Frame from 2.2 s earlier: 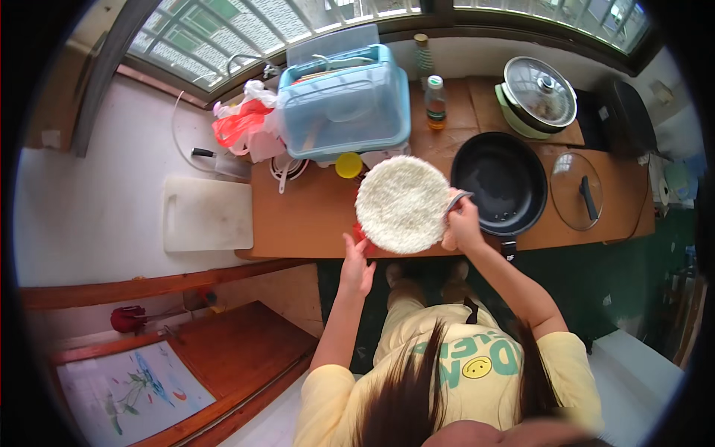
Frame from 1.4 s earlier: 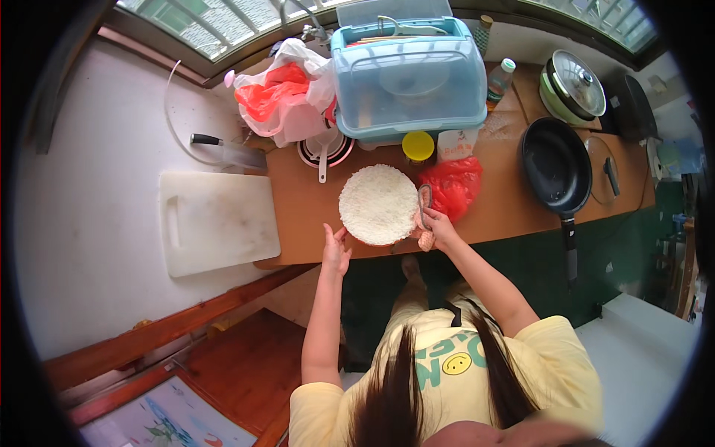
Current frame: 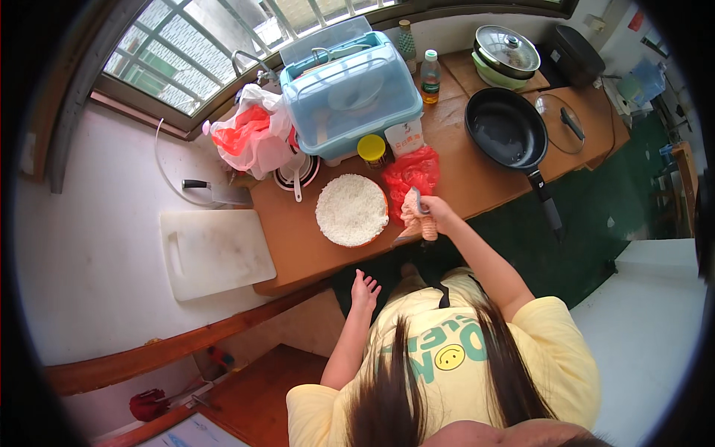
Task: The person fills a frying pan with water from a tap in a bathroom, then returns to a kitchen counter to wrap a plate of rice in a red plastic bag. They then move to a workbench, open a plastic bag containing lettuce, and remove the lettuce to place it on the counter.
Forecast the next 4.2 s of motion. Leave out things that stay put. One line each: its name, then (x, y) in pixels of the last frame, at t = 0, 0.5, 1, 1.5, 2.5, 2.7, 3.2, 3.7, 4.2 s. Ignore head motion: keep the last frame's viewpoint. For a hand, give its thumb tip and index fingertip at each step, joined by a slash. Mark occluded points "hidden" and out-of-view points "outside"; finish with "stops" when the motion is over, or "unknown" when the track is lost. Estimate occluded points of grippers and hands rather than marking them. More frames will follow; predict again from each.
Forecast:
pink cloth with grey trim: (417, 215) (387, 209) (440, 219) (460, 251) (522, 255) (532, 242) (542, 237) (551, 232) (525, 246)
left hand: (356, 269)/(361, 272) (344, 274)/(351, 275) (369, 260)/(378, 260) (463, 265)/(462, 232) (521, 249)/(518, 233) (529, 232)/(534, 233) (551, 224)/(545, 225) (551, 221)/(544, 220) (514, 225)/(520, 234)
right hand: (414, 203)/(405, 206) (390, 198)/(378, 192) (447, 196)/(436, 200) (462, 244)/(458, 241) (560, 236)/(558, 233) (554, 268)/(555, 252) (553, 260)/(554, 258) (555, 272)/(556, 273) (578, 185)/(578, 190)

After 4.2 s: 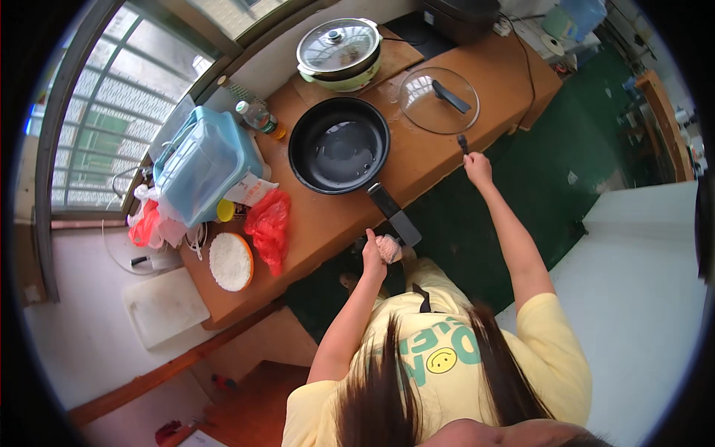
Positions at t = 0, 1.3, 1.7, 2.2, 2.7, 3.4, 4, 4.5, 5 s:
pink cloth with grey trim: (388, 248) (355, 335) (349, 389) (338, 396) (295, 421) hidden hidden hidden hidden
black frying pan: (340, 146) (322, 241) (275, 360) (246, 414) (209, 403) (182, 346) (174, 345) (206, 423) (218, 432)
left hand: (367, 231)/(383, 235) (336, 327)/(348, 327) (332, 385)/(339, 387) (328, 397)/(328, 398) (290, 423)/(291, 423) (237, 422)/(237, 423) (211, 403)/(212, 406) outside outside
right hand: (465, 156)/(468, 162) (424, 332)/(409, 312) (383, 401)/(368, 386) (299, 409)/(300, 405) (230, 398)/(235, 396) (198, 357)/(200, 355) (187, 350)/(189, 347) (210, 409)/(214, 408) (210, 413)/(215, 412)

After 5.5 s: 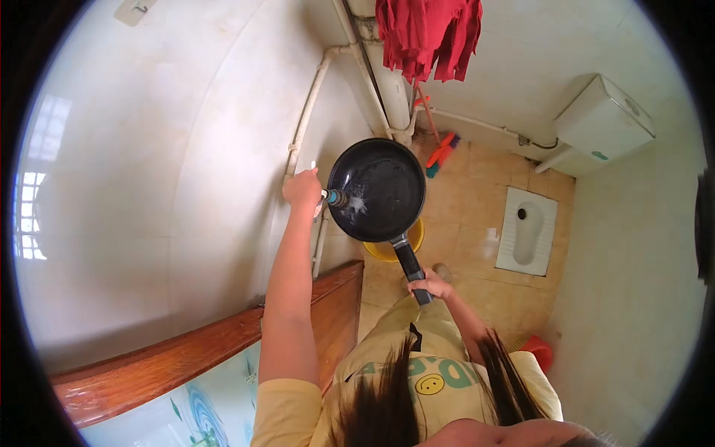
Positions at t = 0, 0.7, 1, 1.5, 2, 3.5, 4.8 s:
pink cloth with grey trim: (320, 203) (313, 203) (314, 199) (317, 191) (326, 204) (371, 353) (365, 378)
black frying pan: (377, 190) (376, 187) (370, 202) (387, 200) (390, 212) (578, 256) (457, 295)
white tap handle: (313, 168) (313, 168) (312, 167) (307, 161) (326, 174) (308, 186) (308, 186)
left hand: (315, 169)/(310, 184) (314, 170)/(308, 182) (314, 169)/(308, 181) (318, 161)/(308, 161) (324, 183)/(326, 169) (372, 342)/(371, 338) (339, 398)/(344, 392)
right hand: (410, 286)/(408, 278) (397, 282)/(396, 276) (398, 293)/(397, 285) (409, 291)/(405, 284) (410, 300)/(406, 294) (552, 283)/(557, 285) (486, 310)/(481, 314)

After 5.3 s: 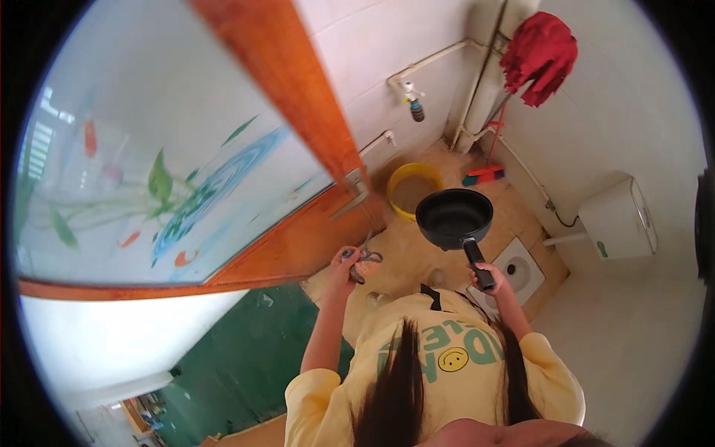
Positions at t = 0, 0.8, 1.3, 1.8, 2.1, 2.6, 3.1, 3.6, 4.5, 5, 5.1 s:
pink cloth with grey trim: (363, 263) (441, 60) outside outside outside outside outside outside hidden hidden hidden
black frying pan: (454, 218) (518, 242) (521, 230) (517, 223) (516, 227) (513, 223) (523, 221) (436, 264) (274, 385) (241, 378) (236, 378)
left hand: (354, 252)/(355, 251) (449, 36)/(450, 27) outside outside outside (461, 23)/outside (430, 237)/(424, 226) outside outside (176, 444)/(174, 437) (173, 438)/(170, 430)
right hand: (478, 264)/(470, 266) (519, 273)/(514, 276) (517, 256)/(508, 258) (512, 248)/(506, 250) (513, 251)/(505, 254) (515, 251)/(509, 254) (518, 266)/(523, 264) (464, 269)/(462, 267) (304, 371)/(309, 369) (258, 360)/(263, 358) (252, 360)/(257, 359)

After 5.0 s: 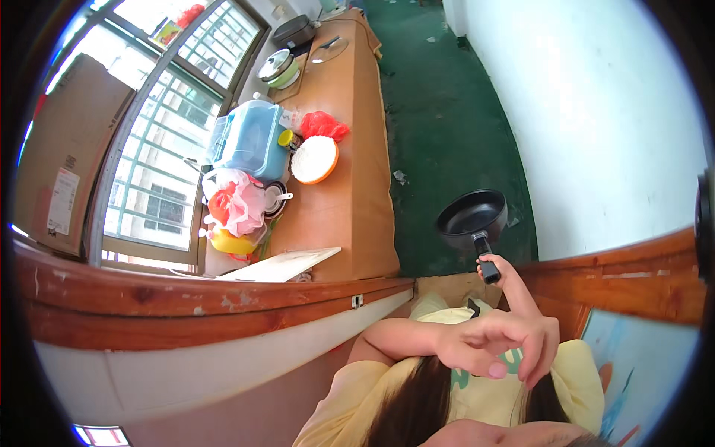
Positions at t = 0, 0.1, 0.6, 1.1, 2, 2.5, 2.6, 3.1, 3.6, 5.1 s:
black frying pan: (471, 218) (474, 207) (438, 123) (365, 57) (313, 80) stops
red plastic bag: (323, 125) (323, 125) (323, 125) (323, 125) (324, 136) (322, 133) (317, 120) (335, 77) (400, 95) (455, 152)
left hand: (495, 376)/(509, 384) (506, 329)/(523, 331) (440, 102)/(439, 99) (386, 88)/(384, 90) (353, 142)/(353, 155) (344, 138)/(344, 144) (341, 125)/(340, 128) (357, 99)/(349, 96) (422, 116)/(415, 128) (495, 198)/(489, 205)
right hand: (482, 257)/(480, 261) (484, 246)/(482, 249) (470, 164)/(466, 168) (409, 77)/(405, 85) (361, 67)/(358, 76) (387, 52)/(388, 55) (378, 48)/(378, 49) (335, 78)/(324, 82) (405, 107)/(402, 115) (409, 157)/(405, 164)

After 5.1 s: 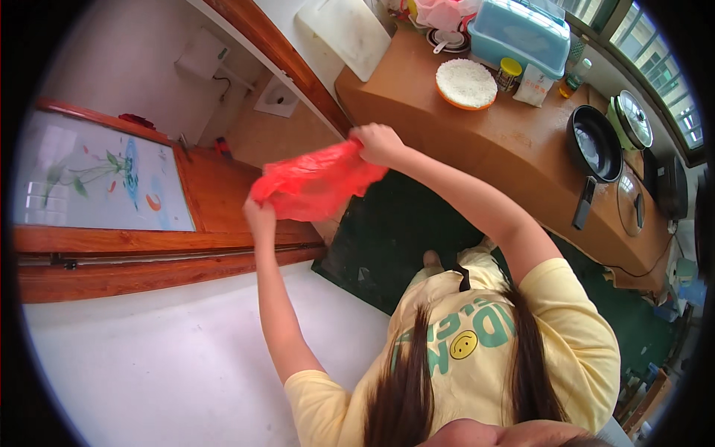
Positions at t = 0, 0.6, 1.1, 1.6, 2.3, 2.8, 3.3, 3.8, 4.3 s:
red plastic bag: (317, 182) (285, 193) (335, 213) (355, 182) (339, 225) (354, 247) (442, 185) (463, 131) (475, 100)
left hand: (267, 193)/(266, 185) (269, 230)/(266, 233) (290, 225)/(291, 220) (335, 198)/(330, 187) (289, 232)/(292, 226) (306, 249)/(310, 246) (388, 191)/(390, 187) (410, 137)/(415, 134) (420, 105)/(421, 109)
right hand: (362, 148)/(359, 141) (316, 172)/(314, 167) (354, 181)/(350, 177) (335, 180)/(324, 173) (358, 200)/(358, 198) (374, 219)/(370, 217) (452, 177)/(449, 175) (475, 154)/(470, 150) (484, 131)/(484, 131)

